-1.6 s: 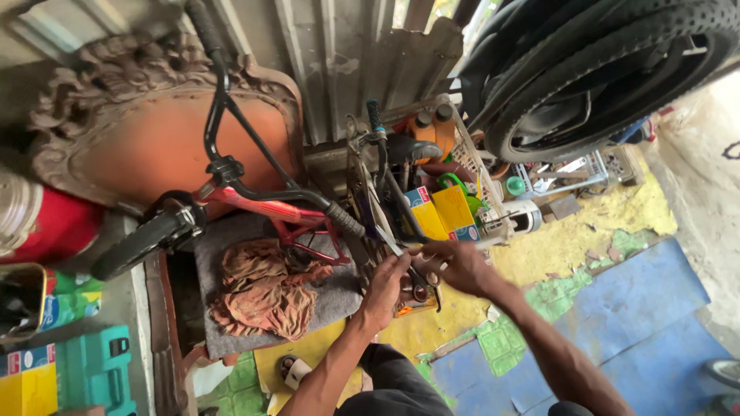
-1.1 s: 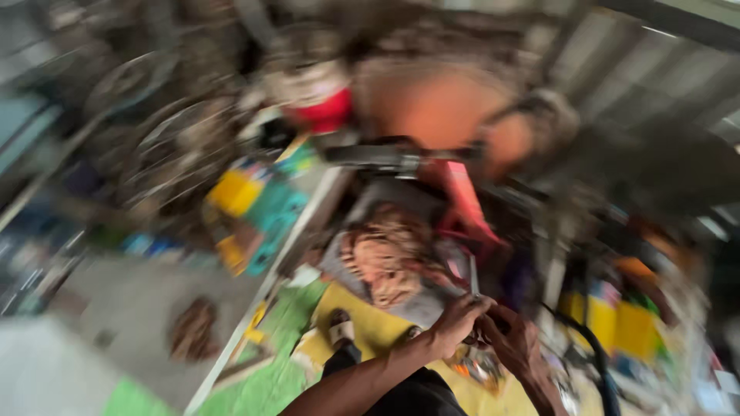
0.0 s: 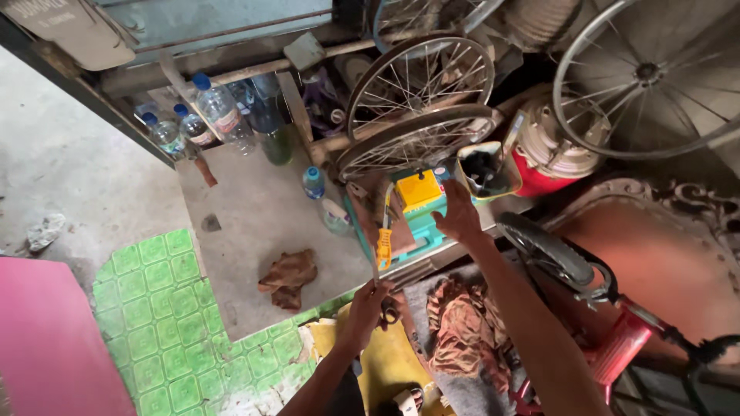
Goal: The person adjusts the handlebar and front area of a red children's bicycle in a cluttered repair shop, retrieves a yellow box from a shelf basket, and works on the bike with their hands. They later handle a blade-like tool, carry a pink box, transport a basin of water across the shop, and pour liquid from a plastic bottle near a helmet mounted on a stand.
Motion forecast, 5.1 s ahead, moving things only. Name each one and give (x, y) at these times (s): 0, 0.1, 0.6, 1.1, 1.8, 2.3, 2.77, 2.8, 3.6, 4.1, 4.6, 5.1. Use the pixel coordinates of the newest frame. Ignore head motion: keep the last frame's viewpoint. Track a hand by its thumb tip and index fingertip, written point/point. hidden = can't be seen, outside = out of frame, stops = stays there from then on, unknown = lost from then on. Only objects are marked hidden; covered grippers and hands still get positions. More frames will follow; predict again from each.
metal scissors: (379, 291) (375, 284) (370, 251) (407, 229) (532, 367) outside outside outside (517, 379) (403, 370) (295, 316) (504, 237)
yellow and blue cardboard box: (421, 191) (421, 191) (415, 189) (447, 214) outside outside outside outside hidden hidden hidden hidden
left hand: (387, 285)/(394, 289) (382, 280)/(388, 285) (375, 254)/(380, 264) (415, 236)/(417, 237) (540, 379)/(534, 382) outside outside outside (523, 391)/(526, 398) (395, 361)/(413, 343) (299, 327)/(317, 317) (295, 318)/(311, 314)
right hand: (432, 212)/(443, 179) (428, 204)/(437, 167) (434, 202)/(428, 168) (454, 234)/(473, 218) outside outside outside outside outside (402, 383)/(405, 370) (311, 344)/(313, 336) (497, 227)/(505, 230)

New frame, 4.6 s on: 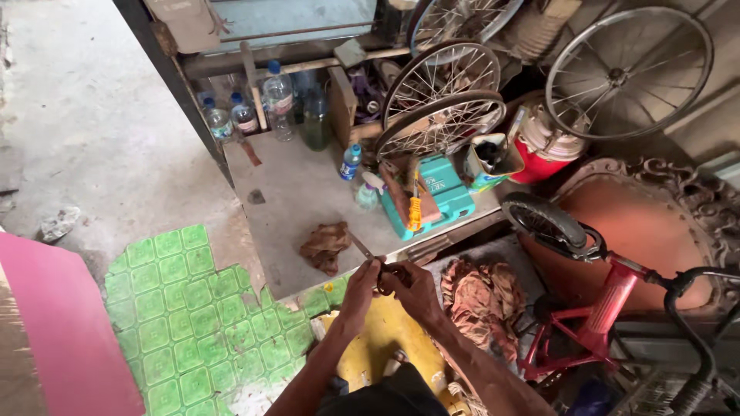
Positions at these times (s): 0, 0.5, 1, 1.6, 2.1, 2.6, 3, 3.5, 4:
metal scissors: (370, 257) (535, 194) (517, 170) hidden hidden hidden hidden hidden hidden
yellow-handled wire brush: (414, 202) (414, 202) (414, 202) (414, 202) (414, 202) (430, 195) (430, 206) (422, 208) (405, 218)
left hand: (374, 265)/(384, 261) (370, 259)/(378, 260) (410, 239)/(414, 238) (420, 238)/(420, 239) (429, 229)/(416, 227) (435, 224)/(425, 223) (448, 236)/(439, 231) (436, 238)/(432, 228) (414, 253)/(412, 244)
right hand: (387, 277)/(386, 273) (530, 185)/(535, 189) (534, 154)/(544, 162) (479, 190)/(484, 184) (435, 201)/(439, 186) (425, 210)/(434, 198) (432, 221)/(439, 210) (418, 195)/(421, 172) (411, 199)/(426, 183)

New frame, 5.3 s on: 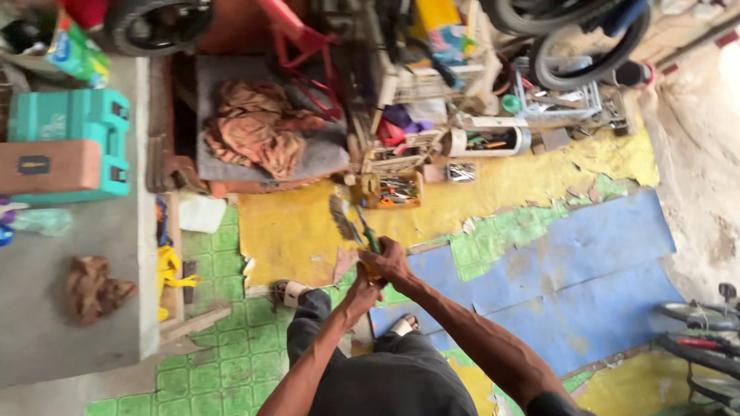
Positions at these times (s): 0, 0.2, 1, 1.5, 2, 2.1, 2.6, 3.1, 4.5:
yellow-handled wire brush: (354, 237) (415, 254) (459, 216) (446, 205) (426, 206) (421, 208) (452, 199) (493, 174) hidden
green-handled pliers: (368, 231) (444, 255) (504, 200) (470, 181) (440, 175) (432, 173) hidden hidden hidden
left hand: (387, 276)/(373, 261) (442, 298)/(441, 290) (482, 248)/(479, 246) (470, 225)/(467, 224) (450, 218)/(447, 220) (446, 221)/(442, 222) (480, 214)/(474, 213) (481, 216)/(478, 222) (464, 192)/(460, 200)
right hand: (360, 252)/(370, 252) (422, 269)/(428, 271) (478, 219)/(485, 237) (450, 205)/(460, 204) (432, 201)/(426, 189) (422, 201)/(419, 183) (459, 206)/(459, 215) (498, 178)/(499, 186) (458, 174)/(446, 188)

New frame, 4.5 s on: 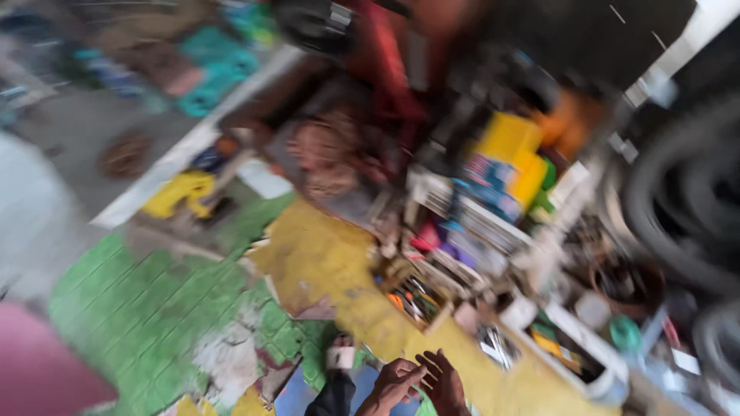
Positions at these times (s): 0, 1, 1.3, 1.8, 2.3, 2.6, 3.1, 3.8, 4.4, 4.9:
small clear spray bottle: (148, 99) (148, 99) (148, 99) (148, 99) (152, 92) (136, 101) (58, 90) (13, 95) stops
small blue-labelled bottle: (106, 69) (106, 69) (106, 69) (106, 69) (106, 69) (106, 69) (106, 69) (106, 69) (105, 71) (64, 76)
small brown rag: (125, 154) (125, 154) (125, 154) (125, 154) (124, 148) (104, 153) (109, 159) (119, 164) (111, 166) (91, 154)
left hand: (427, 365)/(421, 369) (152, 207)/(170, 216) (131, 172)/(146, 184) (144, 148)/(125, 147) (127, 153)/(117, 140) (101, 155)/(94, 149) (109, 171)/(100, 155) (113, 187)/(108, 165) (106, 189)/(101, 166) (91, 159)/(83, 141)
right hand: (440, 340)/(420, 341) (169, 160)/(178, 171) (147, 108)/(156, 118) (120, 76)/(124, 56) (151, 87)/(160, 77) (133, 93)/(142, 87) (58, 82)/(63, 78) (13, 89)/(19, 89) (106, 85)/(143, 73) (74, 88)/(90, 80)

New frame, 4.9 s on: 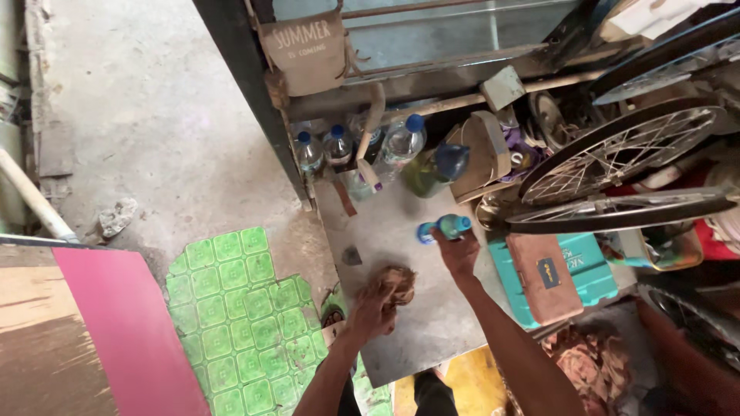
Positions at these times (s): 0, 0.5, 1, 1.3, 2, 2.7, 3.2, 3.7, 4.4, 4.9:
small blue-labelled bottle: (444, 229) (378, 264) (323, 270) (267, 264) (156, 242) (218, 165) (272, 158) (308, 168) (318, 180) (316, 172)
left hand: (397, 307)/(396, 276) (377, 293)/(343, 254) (337, 310)/(322, 286) (285, 305)/(280, 287) (169, 273)/(169, 253) (169, 209)/(167, 206) (192, 182)/(194, 181) (200, 188)/(203, 187) (223, 197)/(225, 197) (221, 154)/(224, 154)
right hand: (432, 227)/(448, 221) (380, 267)/(386, 251) (345, 291)/(336, 251) (281, 265)/(270, 226) (159, 224)/(172, 212) (220, 171)/(227, 161) (275, 163)/(285, 156) (311, 170)/(320, 169) (316, 182)/(328, 178) (258, 157)/(271, 162)

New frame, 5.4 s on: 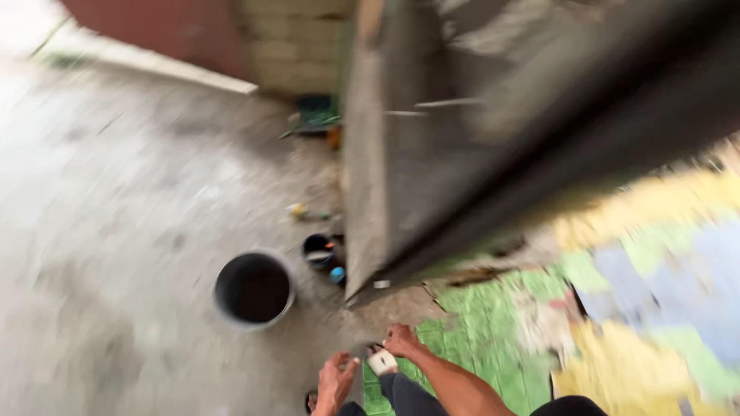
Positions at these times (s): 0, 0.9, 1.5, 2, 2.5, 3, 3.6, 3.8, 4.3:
small brown rag: (502, 228) (502, 228) (502, 228) (511, 235) (583, 221) (536, 153) (565, 139) (546, 159) (518, 197)
left hand: (358, 356)/(348, 349) (527, 354)/(512, 335) (605, 307)/(587, 295) (522, 245)/(511, 221) (577, 222)/(574, 209) (533, 159)/(525, 146) (560, 145)/(556, 134) (548, 165)/(541, 156) (519, 179)/(500, 180)
right hand: (377, 339)/(384, 331) (577, 364)/(576, 365) (622, 309)/(622, 309) (608, 291)/(606, 286) (645, 285)/(641, 279) (585, 203)/(578, 196) (579, 163)/(576, 160) (551, 137)/(544, 129) (520, 144)/(510, 118)

